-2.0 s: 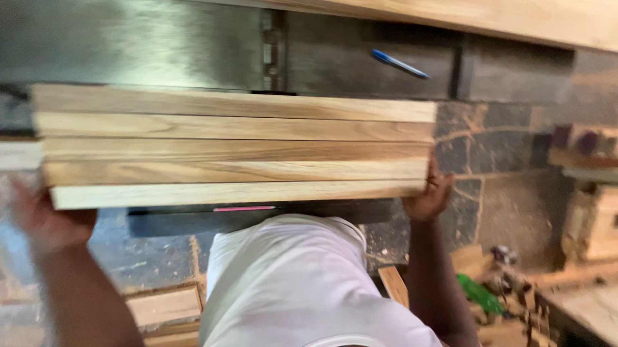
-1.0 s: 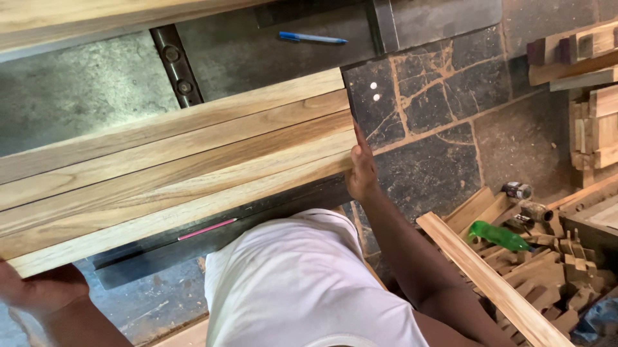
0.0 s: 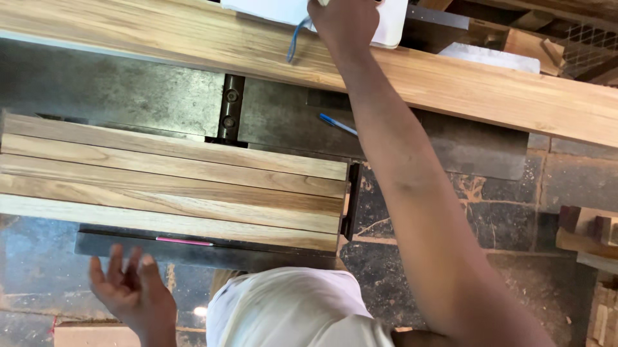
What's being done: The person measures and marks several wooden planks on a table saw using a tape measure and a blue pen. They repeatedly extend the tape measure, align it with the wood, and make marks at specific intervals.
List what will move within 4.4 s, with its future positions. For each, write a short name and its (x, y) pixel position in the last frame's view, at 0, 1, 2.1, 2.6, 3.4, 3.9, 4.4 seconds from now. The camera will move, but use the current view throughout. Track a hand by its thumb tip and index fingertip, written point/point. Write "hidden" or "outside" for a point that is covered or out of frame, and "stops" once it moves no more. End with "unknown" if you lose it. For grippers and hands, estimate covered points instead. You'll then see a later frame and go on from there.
blue tape measure: (326, 3) (168, 191) (161, 180) (160, 180) (165, 177) (164, 179) (157, 190)
smartphone in tan case: hidden outside (351, 34) (369, 22) outside outside outside
left hand: (144, 260)/(96, 260) (184, 188)/(175, 175) (179, 175)/(165, 161) (179, 175)/(166, 162) (182, 173)/(168, 159) (182, 176)/(167, 161) (175, 184)/(162, 173)
right hand: (308, 3)/outside (350, 74)/(366, 46) (337, 72)/(387, 35) (352, 59)/(405, 25) outside outside (356, 116)/(364, 107)

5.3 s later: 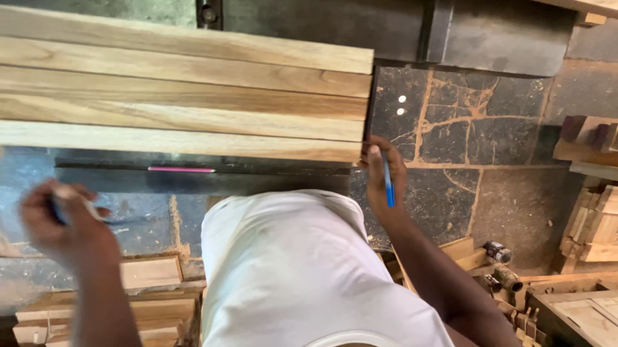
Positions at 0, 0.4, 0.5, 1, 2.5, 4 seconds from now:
single wooden plank with pale edge: (164, 142) (164, 142) (164, 142) (141, 128) (156, 135) (183, 106)
bunch of four wooden planks: (174, 82) (174, 82) (174, 82) (149, 74) (183, 42) (183, 42)
blue tape measure: (70, 207) (118, 161) (65, 160) (39, 159) (53, 162) hidden
blue pen: (388, 180) (383, 186) (376, 187) (352, 164) (357, 176) (374, 161)
pink pencil: (181, 170) (181, 170) (181, 170) (181, 170) (181, 170) (212, 170)
left hand: (77, 192)/(69, 191) (117, 154)/(110, 148) (30, 138)/(38, 132) outside/(46, 119) (22, 125)/(47, 125) (196, 177)/(188, 173)
right hand: (378, 148)/(373, 139) (383, 157)/(387, 148) (378, 158)/(383, 147) (349, 142)/(343, 136) (351, 151)/(354, 140) (374, 134)/(380, 132)

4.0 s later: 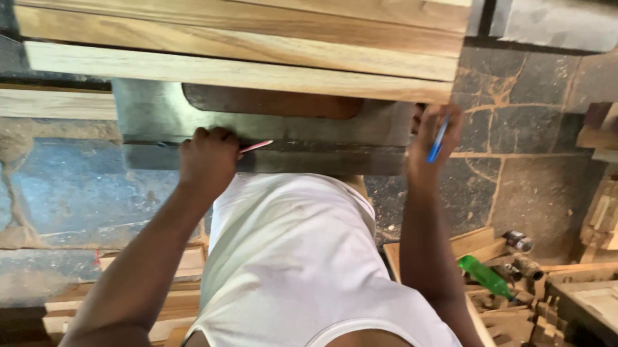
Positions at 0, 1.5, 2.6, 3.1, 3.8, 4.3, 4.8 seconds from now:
single wooden plank with pale edge: (241, 75) (241, 81) (252, 105) (258, 103) (264, 105) (271, 108) (285, 107)
blue tape measure: hidden hidden (233, 167) (135, 121) (130, 136) (158, 137) (336, 156)
blue pen: (438, 140) (457, 130) (391, 168) (378, 173) (387, 165) (390, 177) (409, 176)
pink pencil: (254, 147) outside stops
left hand: (239, 153)/(231, 149) (219, 95)/(230, 111) (239, 134)/(248, 155) (156, 117)/(149, 114) (148, 129)/(128, 125) (185, 131)/(145, 110) (341, 159)/(341, 134)
right hand: (436, 111)/(437, 109) (449, 96)/(442, 84) (381, 152)/(390, 141) (372, 162)/(393, 145) (381, 154)/(401, 145) (385, 156)/(404, 143) (399, 157)/(406, 152)

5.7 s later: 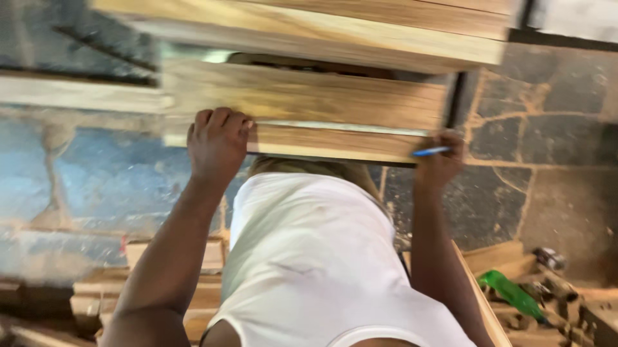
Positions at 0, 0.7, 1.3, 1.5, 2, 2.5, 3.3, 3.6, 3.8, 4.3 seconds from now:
single wooden plank with pale edge: (304, 111) (304, 111) (304, 111) (304, 111) (304, 111) (304, 111) (304, 111) (304, 111) (306, 123) (306, 117)
blue tape measure: (237, 125) (153, 114) (168, 118) (167, 121) (164, 118) (164, 114) (169, 134) (218, 152) (198, 152) (147, 151)
blue pen: (434, 151) (448, 141) (440, 145) (435, 148) (432, 144) (433, 146) (448, 160) (355, 182) (427, 185) (443, 196)
left hand: (244, 125)/(243, 123) (155, 113)/(152, 107) (167, 118)/(170, 116) (163, 122)/(170, 119) (158, 119)/(167, 115) (161, 114)/(165, 110) (180, 137)/(178, 131) (238, 166)/(213, 126) (202, 154)/(172, 133) (176, 147)/(160, 142)
right hand: (432, 135)/(440, 136) (447, 127)/(456, 127) (439, 130)/(446, 133) (437, 131)/(442, 133) (435, 127)/(438, 129) (435, 128)/(440, 130) (428, 137)/(438, 139) (351, 163)/(360, 160) (423, 169)/(434, 169) (442, 170)/(456, 180)

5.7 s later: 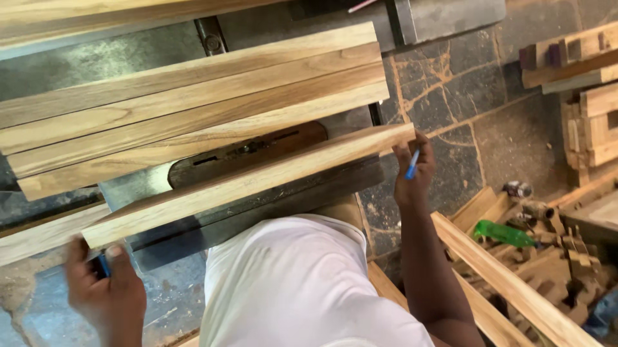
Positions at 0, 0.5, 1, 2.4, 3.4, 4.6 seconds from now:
single wooden plank with pale edge: (251, 183) (238, 190) (238, 190) (238, 190) (255, 151) (268, 143)
blue tape measure: (101, 264) (159, 162) (219, 54) stops
blue pen: (413, 163) (402, 46) (395, 7) (449, 107) (445, 213) (446, 193)
metal try square: (404, 17) (404, 17) (395, 17) (431, 191) (438, 117) (432, 106)
left hand: (105, 247)/(100, 244) (206, 109)/(180, 77) (233, 191)/(200, 185) (397, 252)/(400, 212) (353, 137)/(357, 101) (366, 148)/(376, 97)
right hand: (406, 146)/(410, 132) (391, 43)/(410, 34) (379, 33)/(382, 39) (435, 96)/(452, 62) (417, 193)/(423, 193) (430, 169)/(420, 161)

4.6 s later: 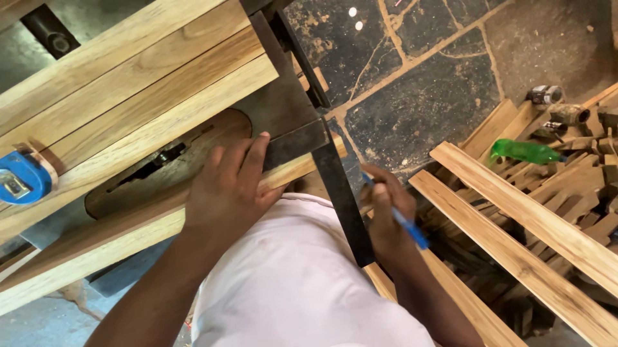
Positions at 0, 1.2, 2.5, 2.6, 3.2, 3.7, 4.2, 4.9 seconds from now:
single wooden plank with pale edge: (159, 224) (155, 229) (155, 224) (156, 226) (158, 242) (152, 296) stops
blue tape measure: (23, 177) (23, 177) (23, 177) (23, 177) (23, 177) (18, 254) (157, 297) (332, 210)
blue pen: (396, 212) (370, 186) (377, 122) (369, 107) (388, 204) (358, 41) (369, 180) (580, 3)
metal try square: (323, 154) (329, 145) (324, 141) (326, 144) (340, 137) outside (281, 24) (281, 24)
left hand: (278, 192)/(264, 135) (275, 197)/(262, 135) (272, 190)/(263, 137) (274, 193)/(264, 136) (279, 202)/(258, 158) (55, 242)/outside (165, 293)/(145, 283) (354, 214)/(347, 212)
right hand: (373, 185)/(365, 169) (347, 165)/(348, 151) (340, 127)/(349, 135) (339, 123)/(343, 127) (360, 183)/(385, 186) (336, 42)/(358, 41) (347, 195)/(333, 152) (506, 12)/outside

